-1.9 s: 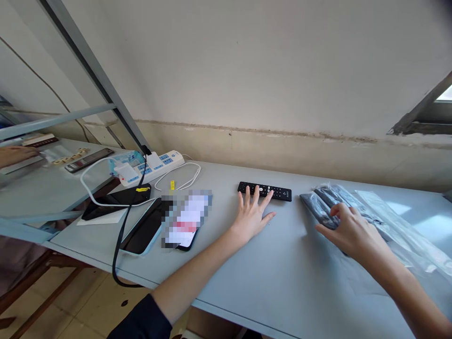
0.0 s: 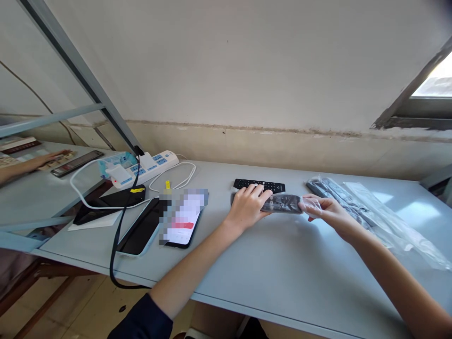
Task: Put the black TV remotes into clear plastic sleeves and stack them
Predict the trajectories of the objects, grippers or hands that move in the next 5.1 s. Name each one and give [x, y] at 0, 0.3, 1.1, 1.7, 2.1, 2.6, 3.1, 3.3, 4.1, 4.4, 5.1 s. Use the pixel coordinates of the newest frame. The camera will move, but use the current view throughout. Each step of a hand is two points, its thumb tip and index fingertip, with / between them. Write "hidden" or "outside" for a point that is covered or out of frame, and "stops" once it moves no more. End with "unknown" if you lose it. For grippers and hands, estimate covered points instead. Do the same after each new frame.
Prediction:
black TV remote: [268, 202] [283, 194] [295, 191] [257, 199] stops
clear plastic sleeve: [277, 203] [281, 194] [315, 207] [302, 209] [290, 203] [297, 217] [348, 214] [363, 182] [377, 204] [383, 200] [378, 209]
left hand: [271, 210]/[268, 195] [261, 201]/[261, 190] [282, 208]/[271, 206] [278, 218]/[270, 211] [274, 213]/[270, 207] [276, 220]/[278, 218] [287, 213]/[286, 190] [280, 207]/[281, 190] [280, 211]/[285, 195] [280, 212]/[285, 196] [289, 237]/[293, 231]
right hand: [298, 204]/[300, 214] [311, 194]/[316, 205] [308, 195]/[304, 190] [288, 211]/[283, 198] [290, 204]/[286, 192] [309, 197]/[305, 196] [325, 191]/[319, 187] [376, 178]/[371, 179] [372, 196]/[366, 190] [392, 194]/[381, 189] [336, 189]/[338, 194]

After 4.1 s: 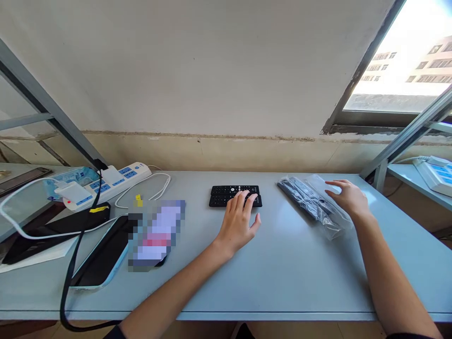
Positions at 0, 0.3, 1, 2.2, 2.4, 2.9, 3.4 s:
black TV remote: [298, 199] [298, 199] [298, 199] [281, 192] [267, 192] [248, 213] [239, 208]
clear plastic sleeve: [307, 207] [307, 207] [307, 207] [286, 202] [272, 196] [253, 214] [249, 205]
left hand: [254, 212]/[257, 196] [254, 212]/[257, 197] [264, 235]/[267, 229] [271, 245]/[269, 242] [263, 222]/[273, 218] [247, 215]/[258, 198] [244, 214]/[244, 199]
right hand: [326, 189]/[322, 184] [339, 186]/[332, 183] [298, 186]/[301, 191] [276, 202]/[278, 188] [270, 205]/[271, 197] [261, 217]/[269, 220] [276, 195]/[277, 198]

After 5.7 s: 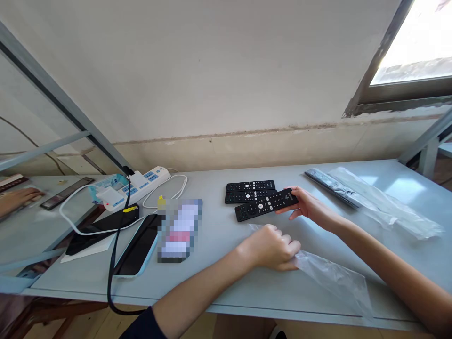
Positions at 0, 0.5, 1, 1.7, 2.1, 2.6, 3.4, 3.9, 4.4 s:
black TV remote: [267, 204] [256, 210] [252, 210] stops
clear plastic sleeve: [321, 268] [317, 258] [315, 258] [308, 249] [283, 223] [285, 212] [372, 191] [355, 190] [359, 198]
left hand: [299, 263]/[284, 251] [295, 252]/[282, 246] [294, 254]/[285, 248] [284, 247]/[277, 238] [276, 218]/[269, 219] [261, 202]/[265, 198] [252, 193]/[254, 189] [261, 200]/[260, 195] [269, 213]/[264, 213]
right hand: [287, 191]/[282, 191] [275, 220]/[279, 207] [271, 217]/[273, 204] [273, 214]/[278, 206] [277, 209]/[276, 214] [283, 201]/[280, 194] [375, 177]/[371, 181] [330, 181]/[337, 187] unknown

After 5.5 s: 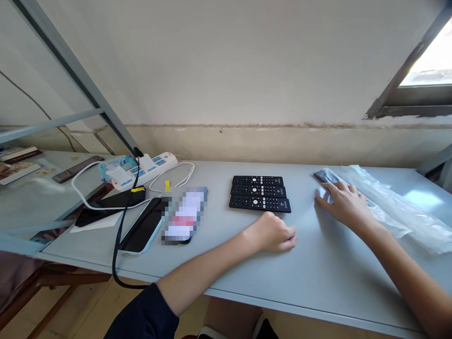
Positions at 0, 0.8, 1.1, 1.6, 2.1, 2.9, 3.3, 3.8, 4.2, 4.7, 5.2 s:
black TV remote: [338, 190] [338, 190] [338, 190] [338, 189] [339, 194] [319, 199] [290, 201] [282, 216] [277, 204] [266, 196] [272, 197]
clear plastic sleeve: [346, 198] [346, 198] [346, 198] [346, 196] [346, 205] [328, 209] [294, 203] [286, 217] [289, 204] [277, 193] [287, 198]
left hand: [293, 237]/[279, 237] [293, 225]/[287, 224] [295, 227]/[295, 209] [294, 225]/[292, 209] [296, 230]/[299, 216] [291, 226]/[296, 220] [301, 229]/[310, 218] [285, 217]/[296, 201] [281, 205]/[283, 186] [273, 197]/[273, 185] [286, 204]/[275, 185]
right hand: [317, 193]/[320, 186] [317, 197]/[319, 196] [319, 195]/[320, 196] [333, 191]/[334, 186] [328, 191]/[336, 184] [309, 196]/[313, 187] [297, 203]/[294, 199] [287, 217]/[283, 214] [316, 188]/[314, 188] [320, 178]/[313, 185] [317, 187]/[306, 203]

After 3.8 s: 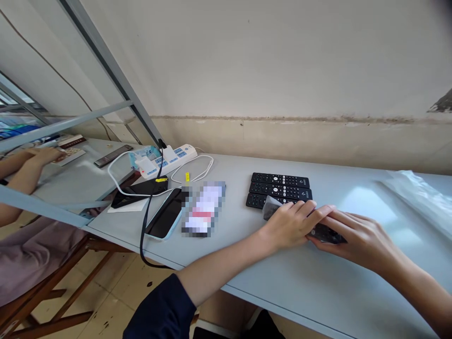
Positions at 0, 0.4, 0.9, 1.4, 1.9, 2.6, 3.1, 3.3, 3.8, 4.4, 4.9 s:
black TV remote: [305, 221] [301, 208] [290, 197] [294, 199] [303, 205] [325, 196] [329, 215] [331, 223] [282, 224] [281, 221] [280, 219]
clear plastic sleeve: [309, 223] [315, 210] [304, 195] [312, 202] [314, 206] [325, 197] [311, 157] [297, 145] [280, 135] [280, 134] [286, 139]
left hand: [309, 224]/[325, 208] [307, 211]/[311, 190] [297, 201]/[299, 188] [313, 210]/[302, 188] [315, 216]/[307, 193] [303, 201]/[297, 182] [273, 171]/[276, 176] [269, 168]/[271, 172] [257, 159]/[259, 164] [257, 159]/[258, 164] [259, 162]/[261, 166]
right hand: [316, 227]/[311, 223] [359, 199]/[355, 198] [365, 187]/[350, 193] [361, 198]/[340, 213] [337, 208]/[343, 218] [362, 196]/[371, 210] unknown

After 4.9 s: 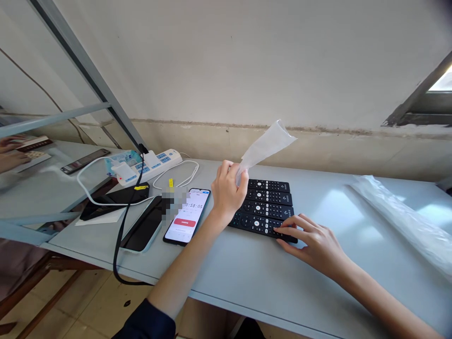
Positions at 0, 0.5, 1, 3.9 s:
clear plastic sleeve: [266, 148] [284, 161] [275, 217] [359, 205]
left hand: [242, 169]/[244, 173] [257, 181]/[255, 181] [288, 223]/[286, 214] [276, 207]/[263, 186]
right hand: [281, 233]/[275, 232] [281, 234]/[277, 230] [304, 216]/[294, 212] unknown

